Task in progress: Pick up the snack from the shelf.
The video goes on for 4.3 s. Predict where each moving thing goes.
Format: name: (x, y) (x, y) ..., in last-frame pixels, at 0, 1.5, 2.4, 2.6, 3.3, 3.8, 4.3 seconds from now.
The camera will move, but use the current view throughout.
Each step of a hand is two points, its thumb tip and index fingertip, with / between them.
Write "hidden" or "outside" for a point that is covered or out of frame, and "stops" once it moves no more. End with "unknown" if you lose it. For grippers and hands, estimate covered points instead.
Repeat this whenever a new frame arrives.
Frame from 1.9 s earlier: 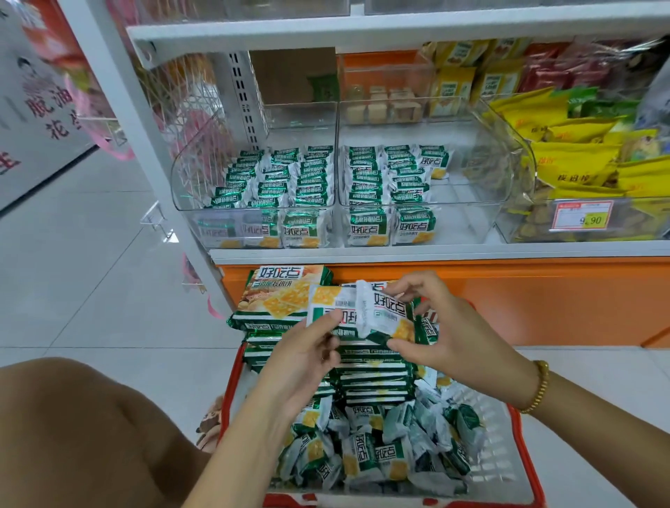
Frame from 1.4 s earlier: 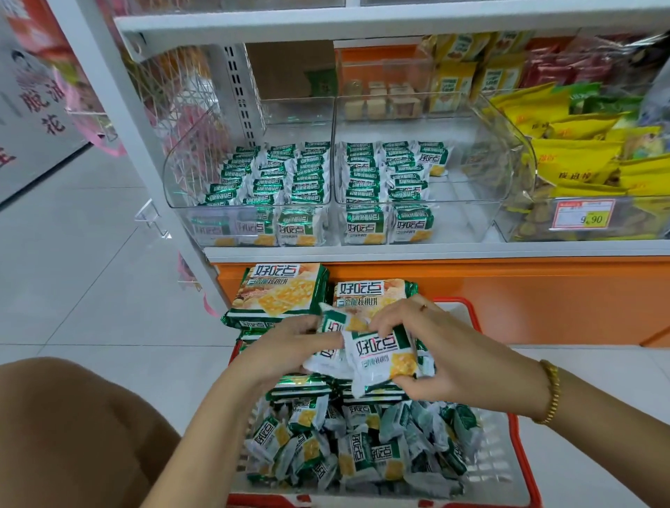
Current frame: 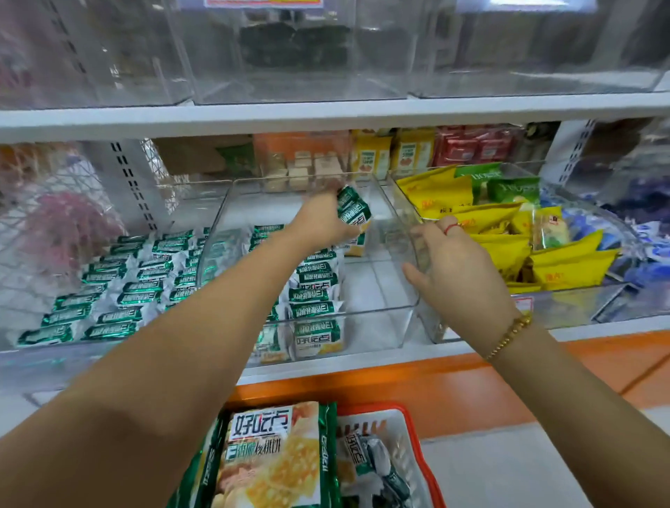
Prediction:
small green-and-white biscuit packets: (353, 207) (358, 254) (347, 250) (340, 248) (353, 256) stops
left hand: (362, 230)/(349, 196) (348, 256)/(320, 246) (303, 247)/(309, 247) (306, 251)/(317, 249) (321, 273)/(297, 301) outside outside
right hand: (403, 261)/(413, 230) (397, 255)/(408, 226) (352, 281)/(350, 272) (351, 263)/(342, 263) (344, 341)/(373, 346) outside/(366, 435) (359, 479)/(360, 431)

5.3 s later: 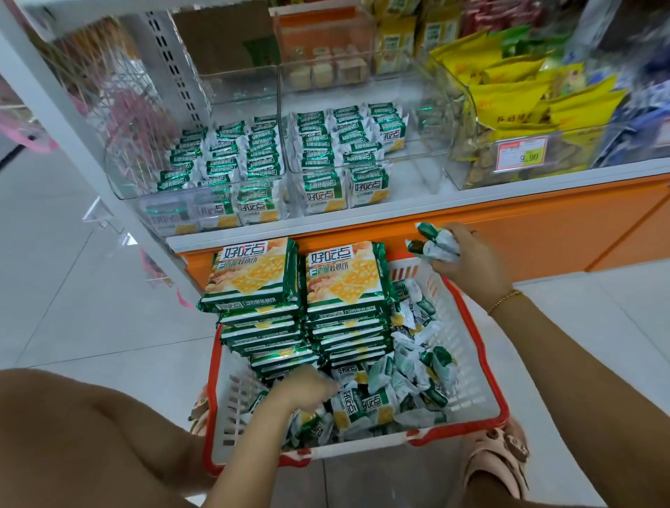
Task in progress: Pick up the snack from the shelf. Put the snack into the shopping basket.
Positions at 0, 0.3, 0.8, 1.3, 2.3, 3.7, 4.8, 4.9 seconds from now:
small green-and-white biscuit packets: (433, 244) (396, 205) (330, 230) (328, 234) (403, 127) (395, 145) stops
left hand: (338, 389)/(322, 396) (364, 249)/(383, 262) (330, 239)/(339, 230) (333, 224)/(350, 227) (352, 168)/(359, 149) (343, 318)/(318, 338) (326, 387)/(297, 386) (330, 397)/(298, 380)
right hand: (429, 261)/(438, 234) (392, 229)/(399, 182) (346, 233)/(338, 195) (345, 225)/(336, 197) (391, 136)/(409, 118) (413, 282)/(430, 279) (372, 365)/(384, 376) (373, 371)/(384, 374)

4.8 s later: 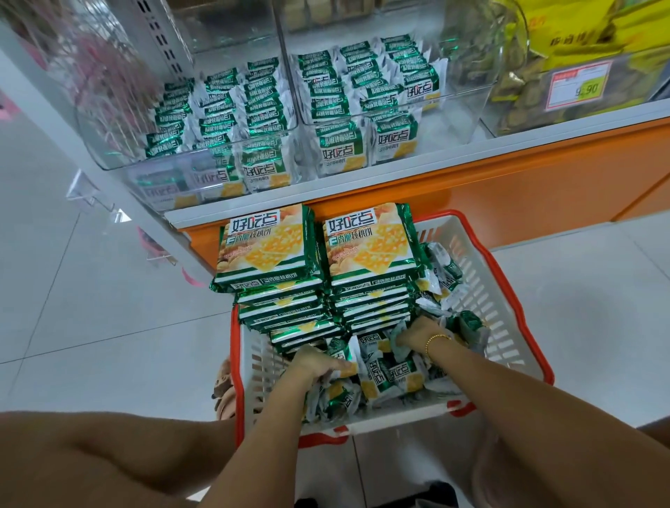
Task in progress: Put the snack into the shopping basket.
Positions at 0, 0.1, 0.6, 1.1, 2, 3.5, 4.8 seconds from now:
small green-and-white biscuit packets: (345, 361) (342, 364) (353, 342) (327, 267) (353, 171) (398, 15) (424, 99)
left hand: (352, 360)/(320, 359) (358, 370)/(320, 353) (354, 336)/(345, 331) (274, 236)/(326, 256) (321, 164)/(333, 171) (382, 53)/outside (349, 153)/(357, 100)
right hand: (397, 334)/(411, 345) (399, 340)/(409, 342) (416, 308)/(426, 293) (368, 266)/(322, 247) (328, 157)/(349, 93) (394, 53)/outside (447, 91)/(424, 86)

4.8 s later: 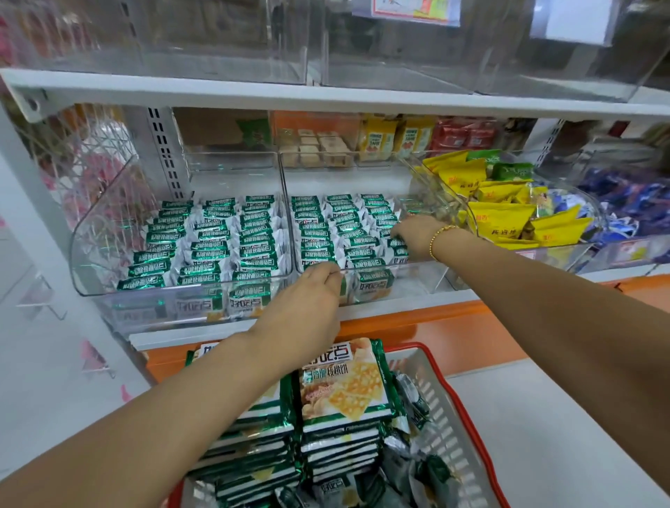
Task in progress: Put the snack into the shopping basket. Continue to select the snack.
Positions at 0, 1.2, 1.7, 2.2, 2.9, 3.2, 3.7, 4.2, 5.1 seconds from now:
small green-and-white biscuit packets: (396, 248) (405, 259) (405, 259) (405, 259) (405, 259) (405, 259) (405, 259) hidden hidden
small green-and-white biscuit packets: hidden hidden outside (348, 494) (333, 408) (355, 381) (377, 295) (418, 228) (408, 257)
left hand: (337, 304)/(347, 259) outside outside outside (311, 417)/(325, 402) (329, 360)/(344, 356) (346, 279)/(365, 278) (349, 284)/(351, 250) (345, 284)/(349, 247)
right hand: (415, 248)/(397, 239) outside outside (348, 507)/(345, 468) (348, 439)/(340, 419) (363, 416)/(363, 367) (391, 320)/(377, 279) (423, 242)/(408, 210) (416, 265)/(396, 242)

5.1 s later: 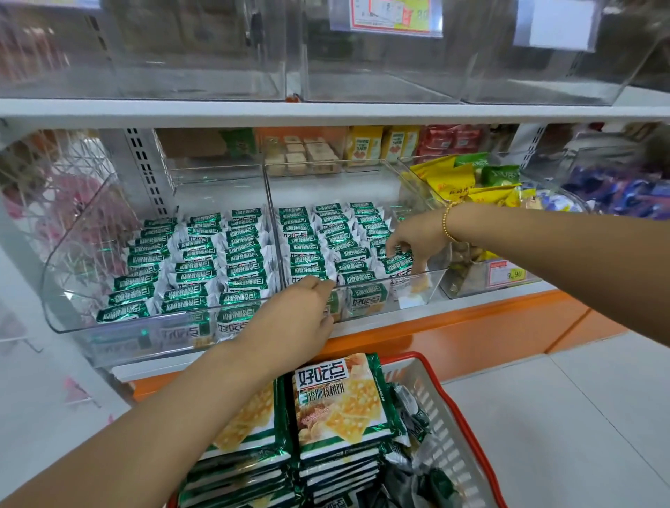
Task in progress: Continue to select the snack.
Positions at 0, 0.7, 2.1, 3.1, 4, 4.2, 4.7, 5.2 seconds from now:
small green-and-white biscuit packets: (401, 268) (412, 284) stops
small green-and-white biscuit packets: hidden hidden hidden outside outside outside (274, 400) (167, 205)
left hand: (337, 304)/(340, 263) (334, 305)/(340, 263) outside outside outside (322, 491)/(329, 483) (275, 445)/(239, 331) (135, 317)/(134, 295)
right hand: (409, 276)/(388, 253) (409, 272)/(395, 263) outside outside outside/(340, 501) outside/(352, 492) (270, 441)/(256, 350) (164, 218)/(181, 199)

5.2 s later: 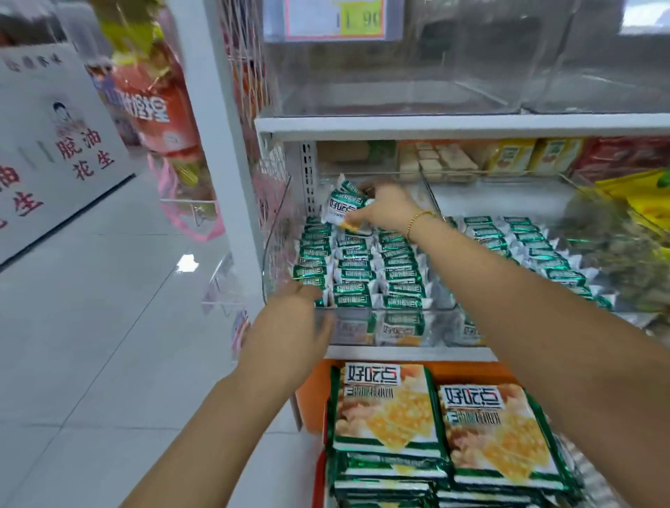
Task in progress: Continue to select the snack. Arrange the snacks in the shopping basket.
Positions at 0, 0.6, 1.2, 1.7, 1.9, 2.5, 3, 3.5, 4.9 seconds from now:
small green-and-white biscuit packets: (348, 207) (311, 210) stops
small green-and-white biscuit packets: hidden hidden hidden hidden hidden outside outside outside (313, 221)
left hand: (330, 307)/(324, 286) (319, 311)/(326, 283) (378, 404)/(352, 425) outside outside outside outside outside (323, 327)/(323, 292)
right hand: (342, 219)/(355, 203) (312, 223)/(316, 195) (350, 321)/(375, 331) outside outside outside outside outside (305, 233)/(333, 202)

